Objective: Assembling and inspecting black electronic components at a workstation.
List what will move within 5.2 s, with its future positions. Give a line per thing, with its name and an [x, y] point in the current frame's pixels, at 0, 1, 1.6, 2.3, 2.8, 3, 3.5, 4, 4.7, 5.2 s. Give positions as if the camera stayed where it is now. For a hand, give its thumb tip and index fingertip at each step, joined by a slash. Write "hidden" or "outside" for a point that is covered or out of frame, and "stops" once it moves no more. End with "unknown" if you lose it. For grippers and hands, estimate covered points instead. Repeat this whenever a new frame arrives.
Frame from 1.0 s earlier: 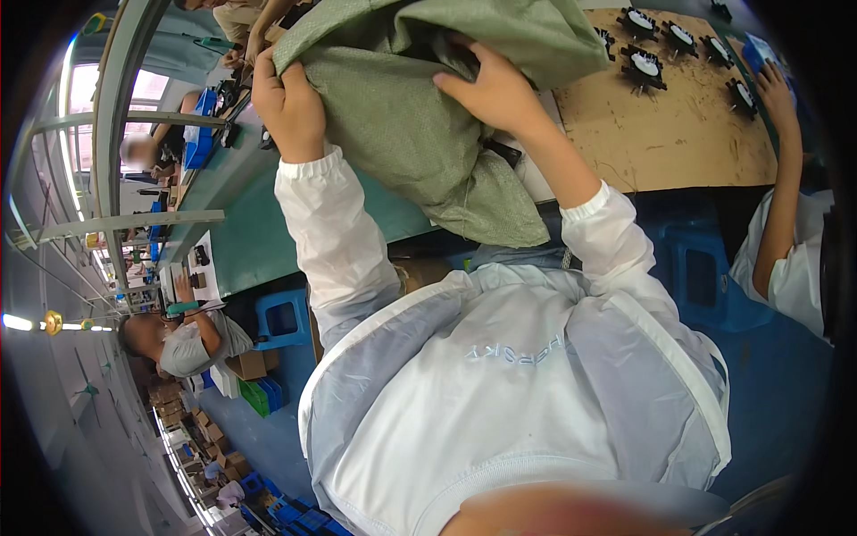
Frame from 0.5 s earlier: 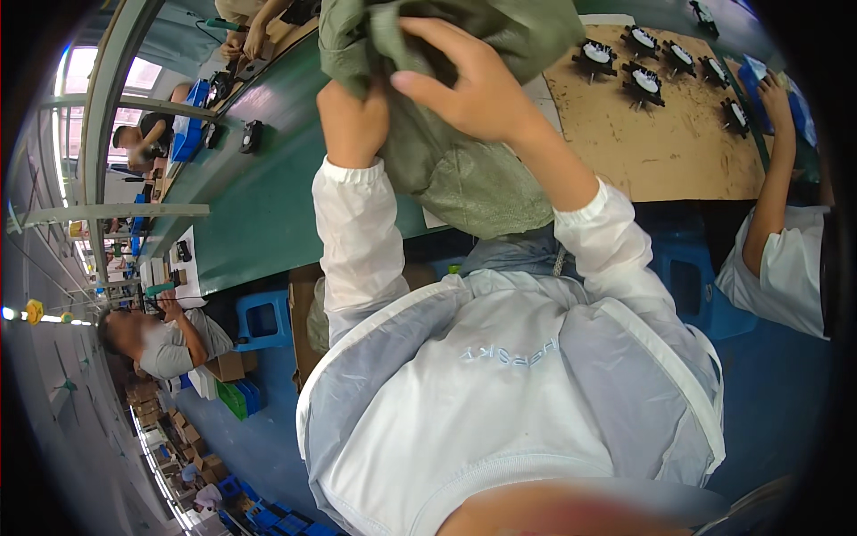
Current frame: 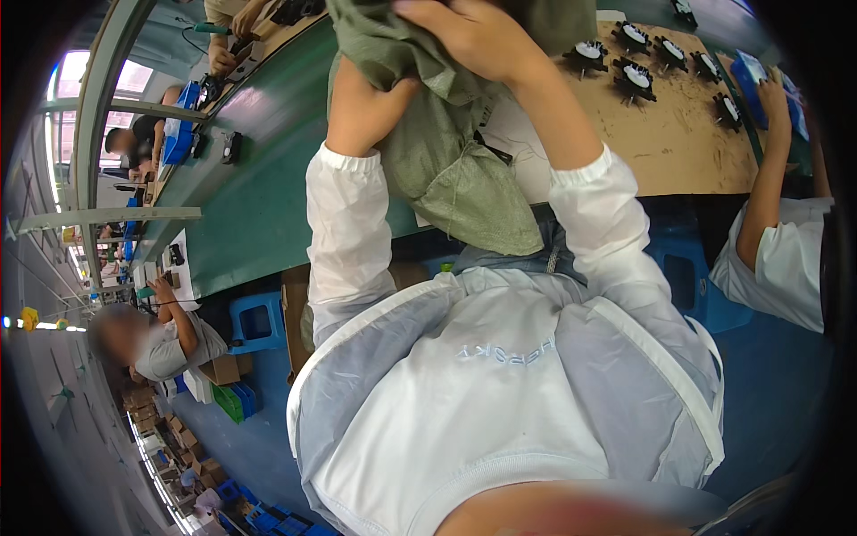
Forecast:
green woven sack: [449, 114] [441, 107] [439, 82] [456, 102] [365, 105] [360, 105] [417, 91] [412, 112] [411, 76] [387, 67]
left hand: [400, 70]/[393, 44] [373, 85]/[368, 65] [324, 80]/[315, 79] [432, 77]/[378, 61] [363, 111]/[348, 94] [344, 104]/[329, 87] [359, 137]/[359, 117] [305, 142]/[310, 137] [387, 107]/[371, 93] [291, 88]/[302, 68]
right hand: [402, 11]/outside [422, 84]/[443, 46] [449, 41]/outside [414, 1]/outside [403, 127]/[376, 102] [477, 134]/[470, 98] [430, 167]/[443, 83] [453, 141]/[467, 75] [442, 164]/[466, 81] [435, 179]/[433, 126]

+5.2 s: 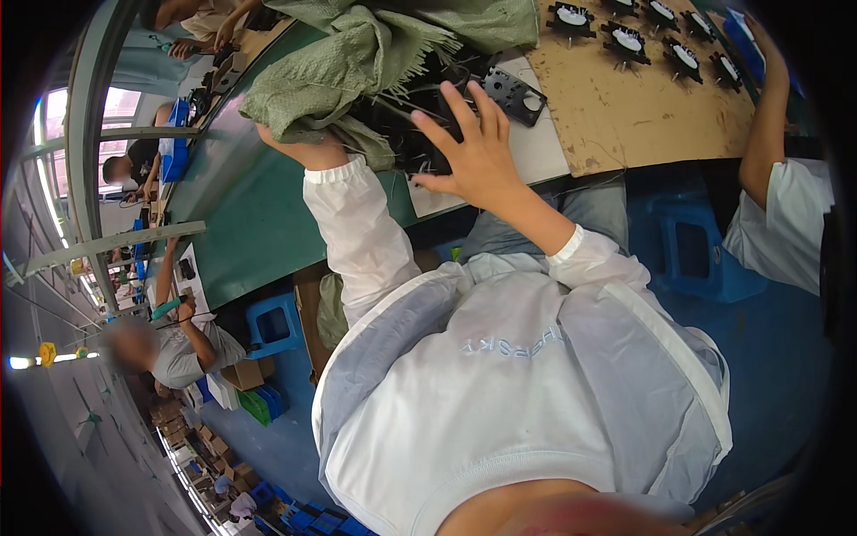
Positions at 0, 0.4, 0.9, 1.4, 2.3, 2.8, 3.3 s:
green woven sack: [362, 60] [334, 67] [364, 53] [405, 28] [329, 28] [337, 49] [237, 46]
left hand: [266, 97]/[275, 75] [231, 103]/[234, 92] [280, 72]/[270, 62] [332, 20]/[329, 10] [260, 3]/outside [281, 35]/[279, 27] [182, 39]/[185, 27]
right hand: [426, 167]/[415, 114] [414, 147]/[391, 96] [412, 148]/[391, 98] [410, 176]/[386, 122] [412, 160]/[390, 105] stops

